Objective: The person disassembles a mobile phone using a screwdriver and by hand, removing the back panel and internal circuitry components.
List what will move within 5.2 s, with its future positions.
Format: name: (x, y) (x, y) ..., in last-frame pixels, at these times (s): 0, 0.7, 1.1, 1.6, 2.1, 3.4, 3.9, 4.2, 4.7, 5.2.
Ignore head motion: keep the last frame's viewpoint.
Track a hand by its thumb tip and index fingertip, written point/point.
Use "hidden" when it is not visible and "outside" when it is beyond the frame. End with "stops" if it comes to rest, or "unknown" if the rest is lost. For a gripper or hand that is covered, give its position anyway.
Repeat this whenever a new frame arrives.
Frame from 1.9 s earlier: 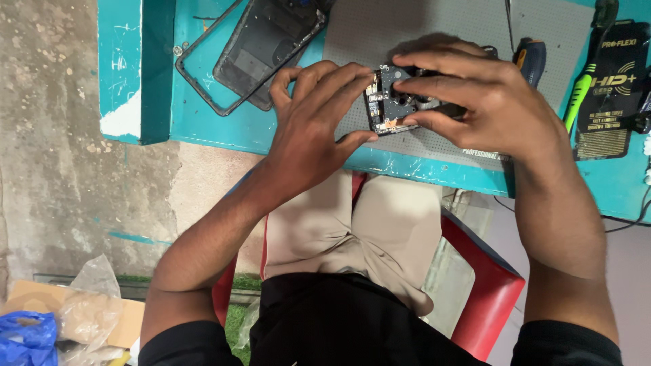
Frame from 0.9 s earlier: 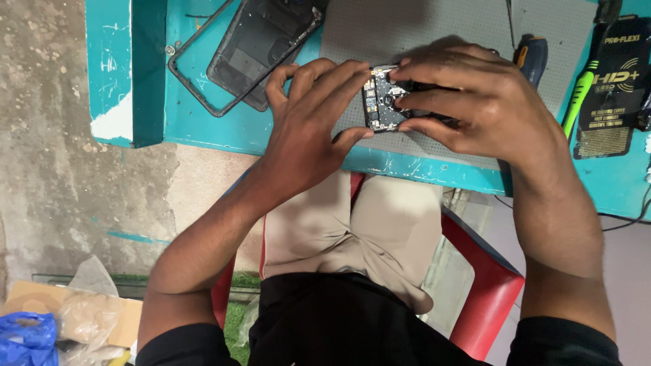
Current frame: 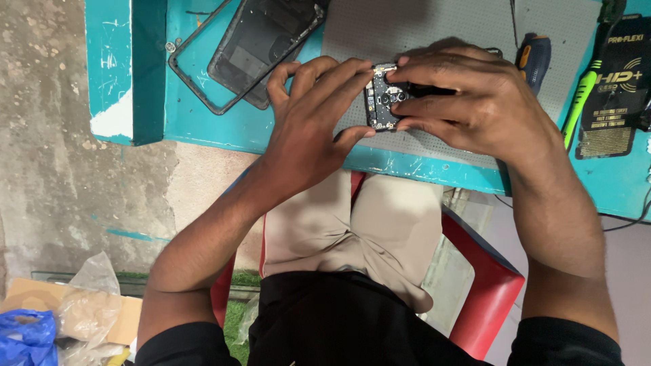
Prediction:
black plastic motherboard cover: (392, 100) (388, 100) (388, 101) (388, 100) (389, 99) (388, 98) (398, 92) (413, 78) (416, 78) (424, 72)
left hand: (372, 139)/(368, 75) (370, 138)/(368, 77) (377, 141)/(367, 72) (378, 138)/(368, 72) (376, 130)/(368, 74) (375, 128)/(368, 71) (370, 117)/(362, 70) (368, 117)/(362, 72) (368, 119)/(361, 71) (375, 135)/(363, 62)
right hand: (403, 126)/(401, 111) (399, 124)/(399, 109) (402, 126)/(397, 111) (398, 125)/(392, 91) (397, 124)/(398, 84) (399, 125)/(403, 79) (404, 125)/(415, 72) (414, 115)/(429, 57) (417, 113)/(429, 55) (425, 104)/(445, 38)

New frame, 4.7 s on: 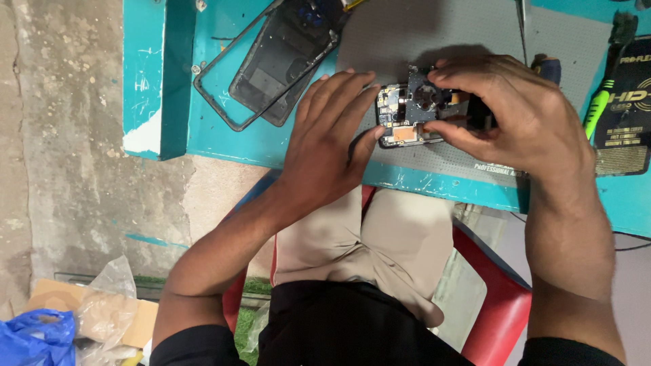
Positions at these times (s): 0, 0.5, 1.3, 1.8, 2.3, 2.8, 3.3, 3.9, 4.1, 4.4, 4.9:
black plastic motherboard cover: (427, 97) (435, 90) (401, 108) (401, 105) (401, 105) (401, 105) (402, 105) (408, 105) (411, 106) (406, 108) (403, 109)
left hand: (379, 133)/(374, 88) (386, 148)/(375, 79) (394, 148)/(382, 81) (392, 142)/(383, 83) (391, 142)/(383, 86) (383, 139)/(383, 82) (391, 141)/(384, 80) (390, 142)/(388, 79) (391, 140)/(387, 76) (391, 140)/(386, 78) (387, 141)/(381, 81)
right hand: (428, 129)/(440, 76) (437, 120)/(456, 59) (416, 138)/(434, 71) (413, 136)/(428, 62) (414, 134)/(423, 71) (414, 132)/(425, 71) (415, 134)/(426, 61) (412, 139)/(432, 62) (415, 141)/(430, 61) (432, 118)/(425, 84) (437, 111)/(434, 80)

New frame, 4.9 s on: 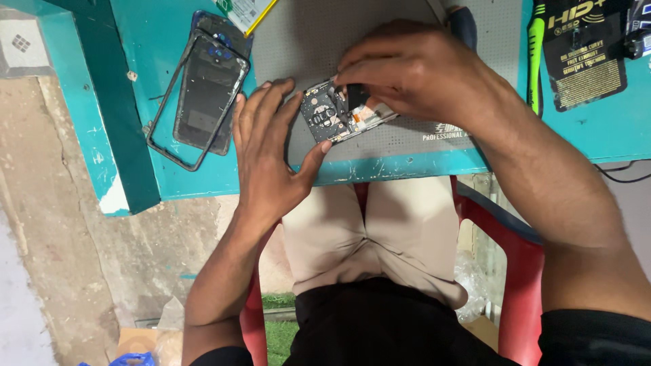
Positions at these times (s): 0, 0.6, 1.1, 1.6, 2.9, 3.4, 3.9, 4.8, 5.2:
left hand: (328, 146)/(298, 94) (326, 143)/(297, 93) (325, 144)/(296, 94) (327, 146)/(296, 93) (309, 138)/(298, 92) (313, 138)/(300, 92) (317, 137)/(298, 90) (311, 133)/(308, 97) (310, 133)/(306, 99)
right hand: (368, 103)/(341, 79) (339, 102)/(317, 75) (358, 110)/(330, 95) (352, 127)/(338, 106) (351, 140)/(331, 106) (351, 141)/(333, 109) (355, 138)/(337, 108) (357, 131)/(341, 110) (357, 132)/(340, 110)

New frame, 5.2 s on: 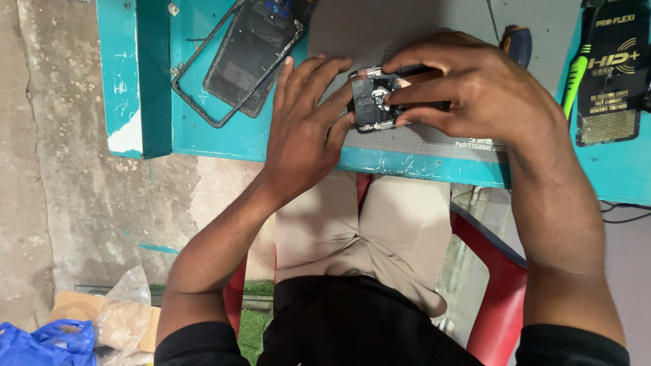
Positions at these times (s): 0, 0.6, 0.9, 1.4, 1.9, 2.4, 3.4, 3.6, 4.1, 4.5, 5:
black plastic motherboard cover: (376, 101) (375, 100) (375, 99) (373, 97) (378, 92) (379, 105) (375, 109) (368, 115) (365, 94) (351, 72) (338, 54)
left hand: (352, 117)/(359, 82) (356, 125)/(359, 78) (356, 124)/(359, 77) (356, 121)/(356, 82) (370, 135)/(379, 94) (375, 153)/(391, 116) (353, 133)/(353, 90) (350, 123)/(354, 88) (342, 105)/(343, 72) (329, 89)/(321, 50) (321, 78)/(310, 43)
right hand: (404, 123)/(395, 98) (400, 126)/(392, 99) (400, 131)/(393, 99) (399, 127)/(390, 91) (399, 123)/(399, 52) (395, 141)/(396, 74) (381, 143)/(381, 106) (379, 147)/(381, 115) (402, 91)/(397, 73) (416, 64)/(406, 57) (458, 42)/(440, 35)

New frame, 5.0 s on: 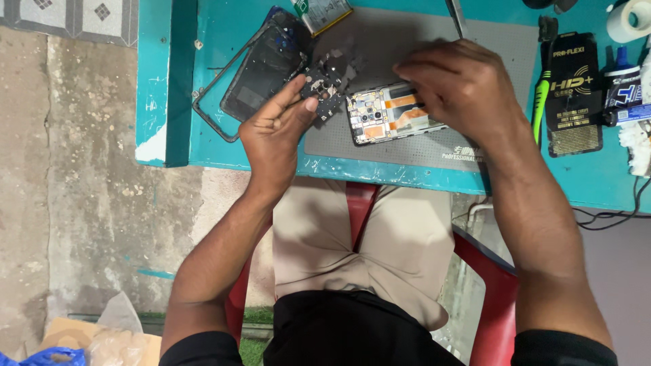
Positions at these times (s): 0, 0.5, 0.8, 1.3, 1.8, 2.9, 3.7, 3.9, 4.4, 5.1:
black plastic motherboard cover: (328, 87) (334, 91) (339, 97) (365, 117) (367, 123) (384, 100) (368, 119) stops
left hand: (313, 106)/(304, 79) (318, 108)/(310, 82) (321, 113)/(315, 85) (345, 134)/(347, 100) (350, 143)/(354, 105) (330, 121)/(330, 95) (349, 138)/(344, 99) (350, 140)/(345, 99) (352, 141)/(349, 103) (351, 138)/(349, 106)
right hand: (422, 79)/(408, 72) (427, 73)/(414, 72) (428, 79)/(407, 73) (388, 165)/(373, 69) (377, 155)/(366, 92) (393, 128)/(390, 86) (381, 147)/(376, 107) (382, 149)/(378, 111) (383, 147)/(376, 116) (380, 143)/(372, 118)

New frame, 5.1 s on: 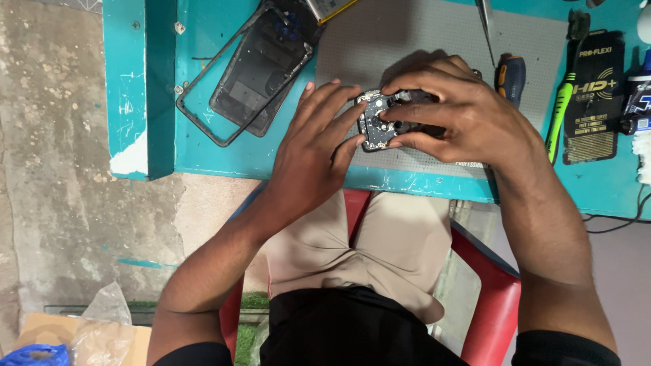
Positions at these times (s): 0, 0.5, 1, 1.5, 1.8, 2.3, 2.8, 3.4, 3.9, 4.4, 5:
black plastic motherboard cover: (381, 122) (381, 124) (380, 122) (390, 111) (384, 120) (378, 122) (376, 118) (378, 118) (378, 118) (383, 119) (387, 115)
left hand: (362, 141)/(363, 105) (363, 142)/(356, 103) (365, 142)/(354, 103) (352, 139)/(350, 104) (355, 140)/(351, 102) (359, 138)/(351, 101) (364, 141)/(356, 103) (367, 142)/(358, 102) (372, 146)/(355, 101) (377, 161)/(352, 97) (376, 161)/(353, 100)
right hand: (395, 149)/(388, 121) (395, 150)/(389, 122) (396, 147)/(390, 117) (404, 141)/(401, 104) (400, 148)/(396, 114) (396, 148)/(388, 117) (397, 148)/(386, 119) (397, 148)/(388, 119) (395, 143)/(391, 117) (396, 142)/(390, 105) (398, 141)/(397, 104)

